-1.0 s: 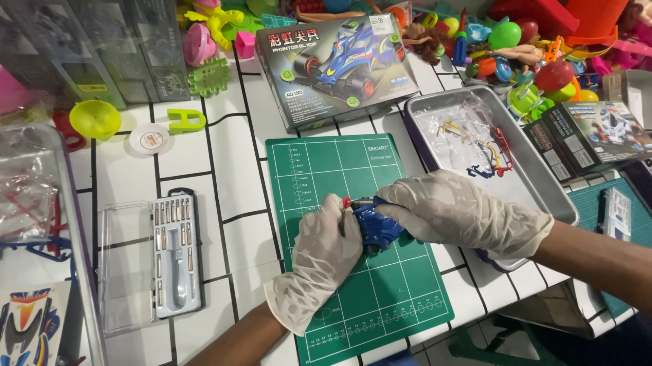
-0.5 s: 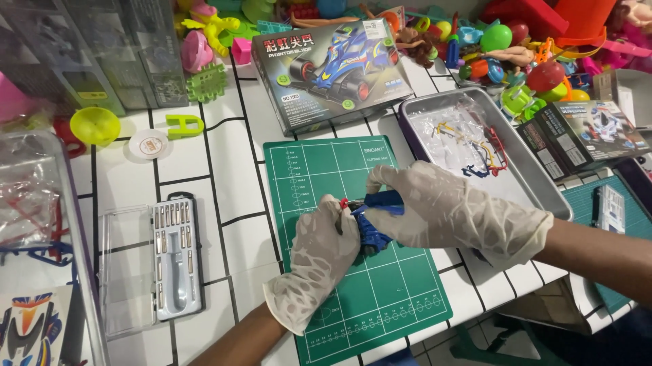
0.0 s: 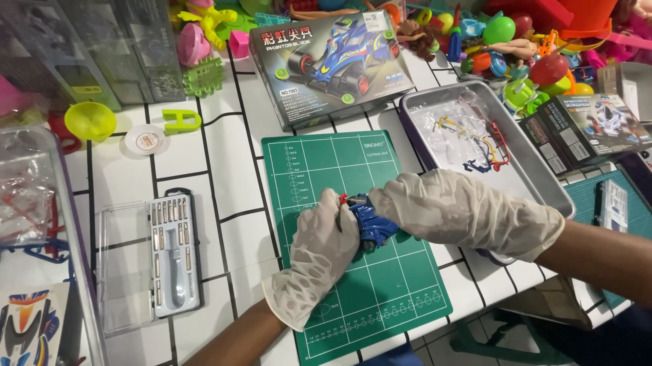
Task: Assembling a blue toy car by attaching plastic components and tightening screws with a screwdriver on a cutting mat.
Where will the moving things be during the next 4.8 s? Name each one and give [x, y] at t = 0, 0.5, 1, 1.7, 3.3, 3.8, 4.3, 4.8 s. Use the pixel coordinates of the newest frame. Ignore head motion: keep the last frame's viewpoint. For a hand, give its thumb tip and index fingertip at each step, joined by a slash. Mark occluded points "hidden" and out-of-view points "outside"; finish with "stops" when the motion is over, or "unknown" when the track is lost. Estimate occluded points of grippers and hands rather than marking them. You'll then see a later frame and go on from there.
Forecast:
blue toy car: [373, 224] [375, 222] [373, 223] [373, 218] [383, 203] stops
blue-handled screwdriver: [367, 198] [385, 195] [365, 197] [386, 190] [393, 265] stops
right hand: [385, 212]/[378, 197] [372, 202]/[370, 192] [388, 203]/[376, 192] [371, 191]/[372, 197] [567, 189]/[548, 170] [580, 190]/[534, 187] [511, 163]/[510, 169] [533, 178]/[538, 166]

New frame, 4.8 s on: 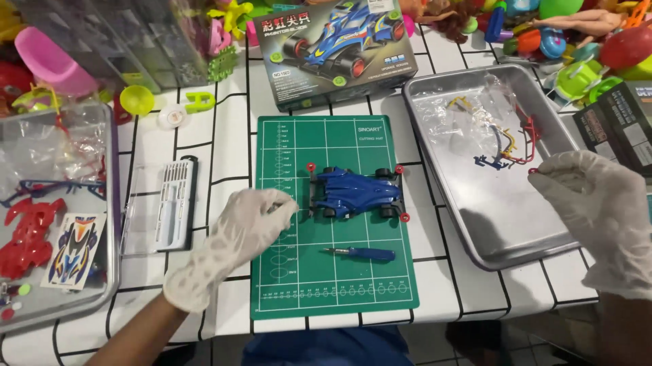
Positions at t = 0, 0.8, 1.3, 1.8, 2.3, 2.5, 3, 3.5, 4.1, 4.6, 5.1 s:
small red roller: [533, 172] hidden hidden [318, 215] [318, 215] [318, 215] [318, 215] [330, 222] [328, 227] [332, 228] [401, 255]
left hand: [292, 208]/[298, 218] [312, 198]/[310, 213] [311, 198]/[310, 214] [308, 196]/[297, 210] [311, 196]/[301, 217] [313, 193]/[303, 215] [327, 196]/[305, 208] [329, 201]/[313, 215] stops
right hand: [531, 183]/[543, 170] [313, 222]/[311, 220] [311, 223]/[313, 226] [510, 165]/[501, 152] [541, 173]/[527, 150] [522, 159]/[518, 152] [412, 213]/[412, 198] [337, 219]/[330, 211] [339, 218]/[336, 220] [338, 222]/[339, 215] [433, 246]/[429, 241]

